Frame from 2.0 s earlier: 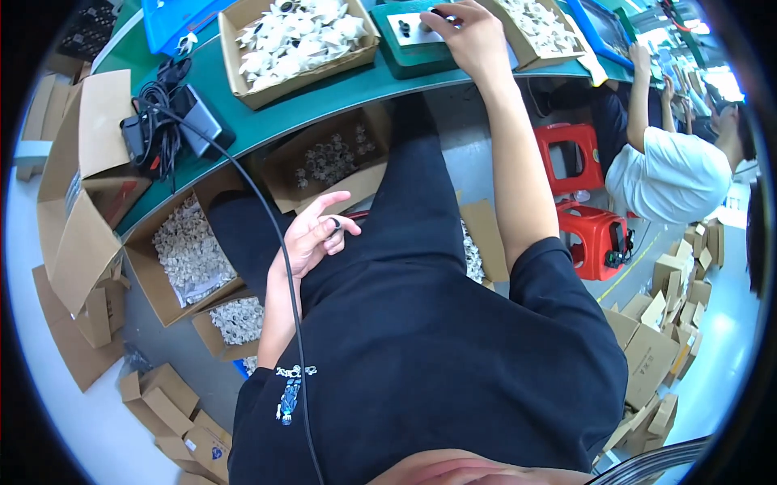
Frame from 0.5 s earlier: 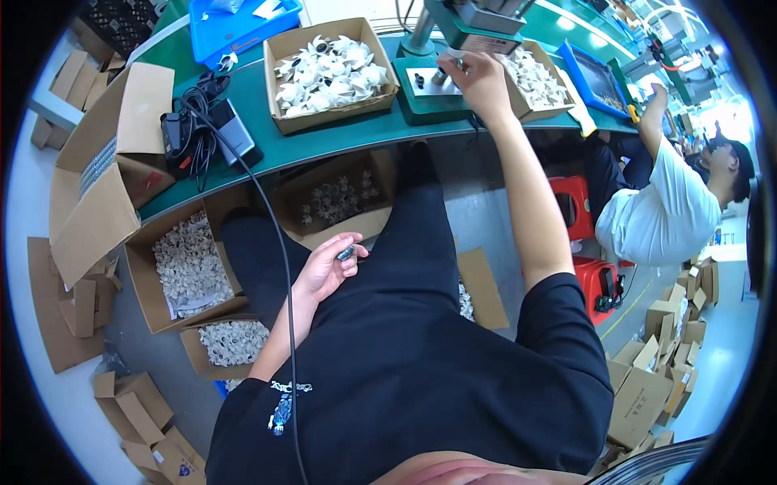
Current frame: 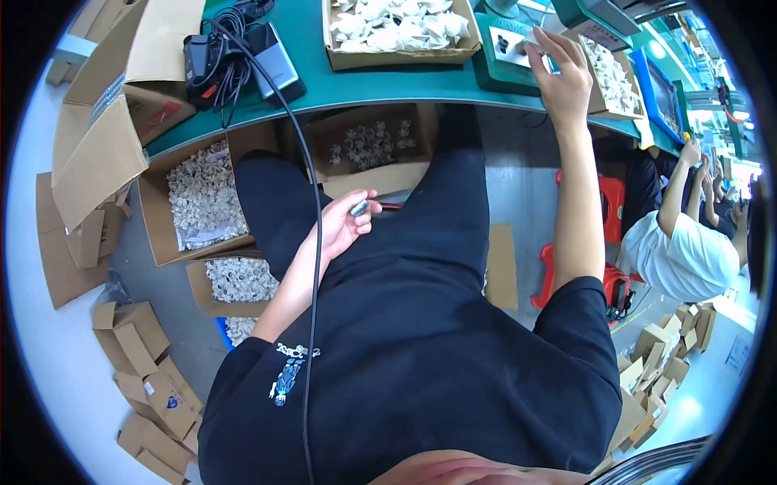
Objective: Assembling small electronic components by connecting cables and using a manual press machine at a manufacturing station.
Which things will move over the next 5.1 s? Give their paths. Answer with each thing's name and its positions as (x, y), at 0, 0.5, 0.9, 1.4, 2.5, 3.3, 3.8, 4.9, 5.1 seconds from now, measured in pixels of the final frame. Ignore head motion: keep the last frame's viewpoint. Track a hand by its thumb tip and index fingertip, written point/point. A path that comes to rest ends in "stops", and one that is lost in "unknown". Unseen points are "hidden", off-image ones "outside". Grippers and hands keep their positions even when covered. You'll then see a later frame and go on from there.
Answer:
small metal sleeve: (359, 209) (391, 196) (384, 191) (389, 196) (537, 67) (522, 48) stops
small metal sleeve: hidden hidden hidden hidden (395, 179) (380, 187) (386, 190) hidden hidden
white plastic fan impeller: (534, 39) (550, 42) (559, 44) (557, 36) hidden hidden hidden hidden hidden
white plastic fan impeller: hidden hidden hidden hidden hidden hidden (608, 59) (540, 45) (536, 46)
left hand: (360, 194)/(374, 195) (391, 182)/(401, 186) (385, 177)/(394, 182) (390, 190)/(400, 194) (374, 181)/(385, 173) (373, 186)/(385, 182) (376, 186)/(387, 182) unknown
right hand: (532, 48)/(537, 30) (538, 58)/(540, 36) (586, 41)/(575, 33) (550, 56)/(567, 41) (514, 58)/(524, 47) (547, 44)/(554, 42) (603, 62)/(612, 68) (538, 54)/(536, 44) (540, 52)/(536, 39)

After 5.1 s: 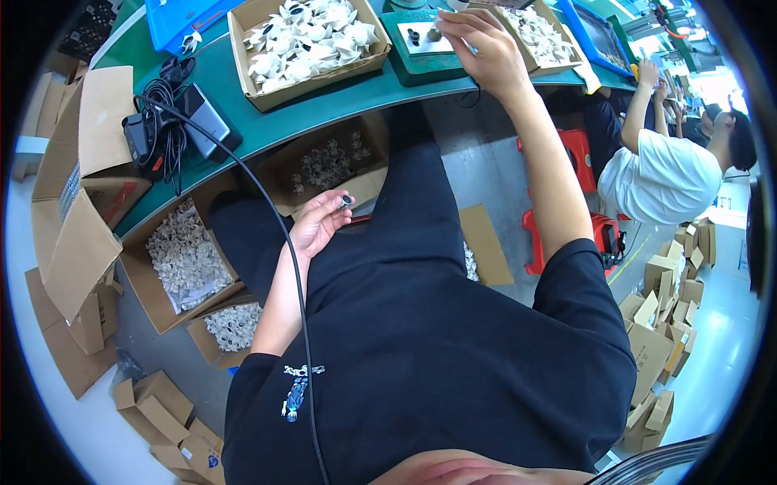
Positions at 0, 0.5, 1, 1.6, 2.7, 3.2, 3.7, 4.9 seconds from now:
small metal sleeve: hidden (340, 200) (343, 199) (362, 201) (435, 34) stops
white plastic fan impeller: hidden hidden hidden hidden hidden (536, 22) (448, 21) (444, 25)
right hand: (455, 31)/(447, 20) (468, 14)/(465, 7) (433, 40)/(458, 16) (371, 215)/(364, 191) (526, 24)/(532, 21) (540, 21)/(540, 16) (451, 7)/(440, 17) (466, 13)/(461, 14)

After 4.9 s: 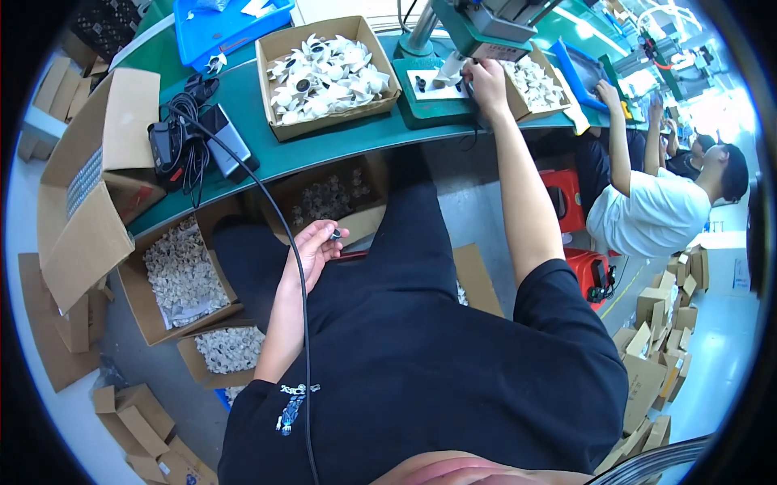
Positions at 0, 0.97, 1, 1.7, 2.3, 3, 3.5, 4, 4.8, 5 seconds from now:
small metal sleeve: (335, 235) (352, 236) (354, 239) (449, 75) (444, 80) (444, 80) (444, 80) (444, 80) (444, 80) hidden
white plastic fan impeller: hidden hidden hidden hidden hidden (500, 66) (456, 73) stops
left hand: (328, 226)/(335, 224) (344, 225)/(353, 214) (346, 227)/(356, 216) (319, 235)/(333, 231) (250, 263)/(250, 258) (230, 254)/(233, 253) stops
right hand: (470, 60)/(465, 61) (353, 242)/(342, 221) (354, 248)/(345, 226) (441, 75)/(457, 71) (509, 77)/(513, 74) (516, 58)/(508, 59) (467, 65)/(462, 65) (472, 64)/(464, 64) (478, 63)/(474, 66) (460, 78)/(458, 65)

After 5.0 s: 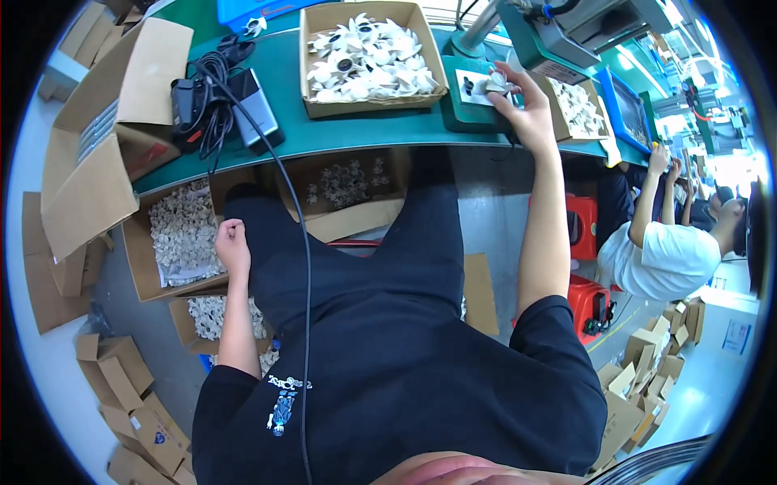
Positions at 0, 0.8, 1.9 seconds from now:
white plastic fan impeller: (498, 84) (477, 47) hidden
left hand: (238, 225)/(240, 225) (245, 223)/(246, 223) (270, 238)/(273, 234)
right hand: (501, 88)/(500, 74) (471, 68)/(473, 59) (386, 115)/(371, 84)

